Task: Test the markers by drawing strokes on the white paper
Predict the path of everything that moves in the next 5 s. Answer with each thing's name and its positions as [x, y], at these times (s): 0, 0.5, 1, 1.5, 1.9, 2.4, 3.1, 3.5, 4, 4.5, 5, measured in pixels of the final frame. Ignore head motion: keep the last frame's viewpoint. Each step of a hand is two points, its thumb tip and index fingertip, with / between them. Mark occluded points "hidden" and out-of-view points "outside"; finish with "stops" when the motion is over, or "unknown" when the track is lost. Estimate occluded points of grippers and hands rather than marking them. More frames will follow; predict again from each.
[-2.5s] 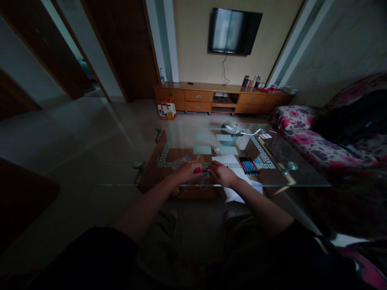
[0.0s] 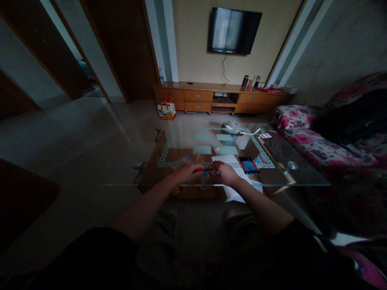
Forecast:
black pen grip section: [206, 169] [207, 169] [207, 168] [207, 169] [208, 169] [207, 168] [208, 165] [213, 162] [230, 159] [228, 167] [229, 168]
right hand: [211, 172]/[210, 172] [209, 170]/[209, 168] [210, 171]/[209, 167] [210, 171]/[209, 167] [211, 171]/[209, 166] [211, 170]/[210, 167] [212, 163]/[213, 163] [216, 158]/[216, 160] [232, 159]/[231, 157] [231, 169]/[228, 166] [231, 169]/[227, 166]

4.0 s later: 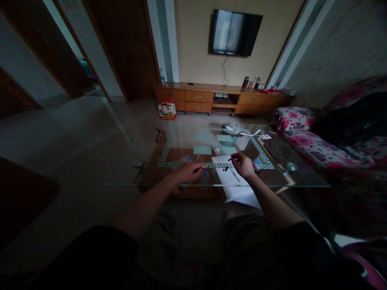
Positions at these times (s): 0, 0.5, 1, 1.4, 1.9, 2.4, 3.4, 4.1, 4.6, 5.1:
black pen grip section: [230, 160] [229, 167] stops
right hand: [232, 159]/[231, 157] [231, 169]/[228, 167] [231, 170]/[228, 167] [231, 170]/[227, 167] [230, 171]/[227, 168] [233, 168]/[232, 155] [210, 177]/[204, 160] [212, 174]/[206, 161] [218, 166]/[215, 161] [219, 160]/[216, 159]

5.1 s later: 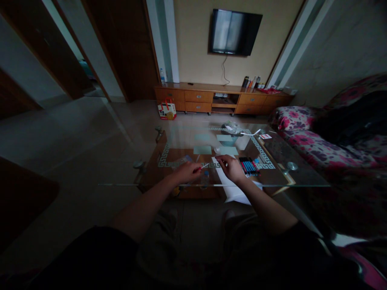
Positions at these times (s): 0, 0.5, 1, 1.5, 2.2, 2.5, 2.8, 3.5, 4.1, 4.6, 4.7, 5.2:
thin white pen refill: [206, 166] [206, 166] [206, 166] [206, 165] [205, 163] [206, 162] [207, 160] [211, 157] [217, 160] [217, 164] stops
left hand: [199, 172]/[199, 174] [199, 172]/[199, 174] [199, 172]/[199, 174] [199, 172]/[199, 174] [199, 171]/[202, 170] [200, 170]/[203, 167] [200, 170]/[205, 163] [200, 171]/[205, 158] stops
right hand: [219, 160]/[216, 159] [224, 163]/[221, 158] [222, 171]/[217, 163] [223, 171]/[219, 165] [217, 166]/[214, 163] [209, 174]/[203, 169] [207, 176]/[198, 165] [210, 172]/[203, 160] [217, 169]/[215, 161] [219, 172]/[215, 168] [219, 172]/[216, 169] [220, 173]/[218, 172]

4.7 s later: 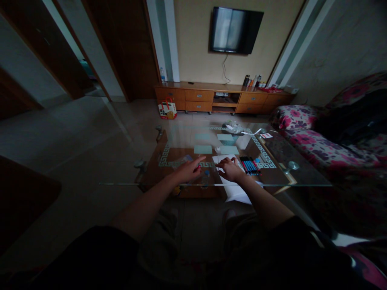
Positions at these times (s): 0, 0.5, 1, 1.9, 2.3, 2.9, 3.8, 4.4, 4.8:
red pen barrel: [197, 169] [197, 170] [202, 170] [205, 165] [205, 165] [200, 162] [207, 164] [208, 165] [208, 167]
left hand: [200, 170]/[205, 157] [200, 170]/[205, 158] [205, 174]/[210, 161] [203, 162]/[201, 152] [205, 169]/[205, 160] [203, 168]/[201, 161] [209, 169]/[209, 161] [209, 167]/[208, 162] [205, 166]/[204, 163]
right hand: [220, 171]/[216, 168] [220, 172]/[218, 171] [206, 166]/[206, 168] [210, 166]/[210, 163] [212, 165]/[213, 160] [212, 165]/[215, 162] [215, 171]/[212, 169] [214, 170]/[209, 164] [216, 171]/[215, 170]

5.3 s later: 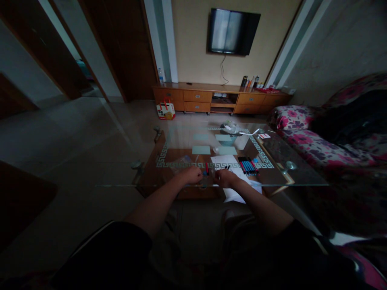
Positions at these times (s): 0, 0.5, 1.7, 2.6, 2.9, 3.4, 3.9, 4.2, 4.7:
left hand: [202, 178]/[198, 181] [201, 176]/[199, 179] [203, 174]/[205, 172] [206, 167]/[208, 167] [212, 171]/[210, 171] [213, 174]/[210, 173] [214, 173]/[210, 172] [213, 172]/[210, 170] [209, 166]/[206, 166]
right hand: [216, 180]/[217, 180] [215, 180]/[216, 180] [213, 174]/[213, 172] [213, 167]/[212, 166] [215, 162]/[214, 162] [214, 161]/[214, 162] [214, 162]/[213, 162] [213, 162]/[212, 163] [219, 165]/[216, 164]

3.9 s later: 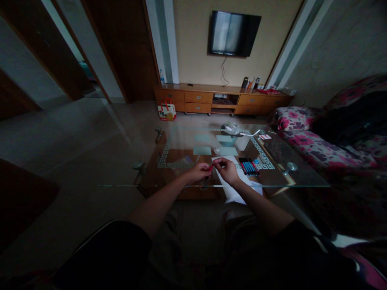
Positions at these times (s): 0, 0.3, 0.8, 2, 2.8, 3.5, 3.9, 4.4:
thin white pen refill: hidden hidden hidden hidden hidden [224, 155] [220, 158] [216, 162]
left hand: [215, 174]/[211, 172] [214, 172]/[211, 170] [210, 167]/[208, 166] [211, 167]/[208, 167] [211, 168]/[208, 167] [215, 175]/[212, 173] stops
right hand: [215, 163]/[214, 162] [214, 163]/[213, 163] [220, 166]/[217, 164] [219, 176]/[219, 177] unknown

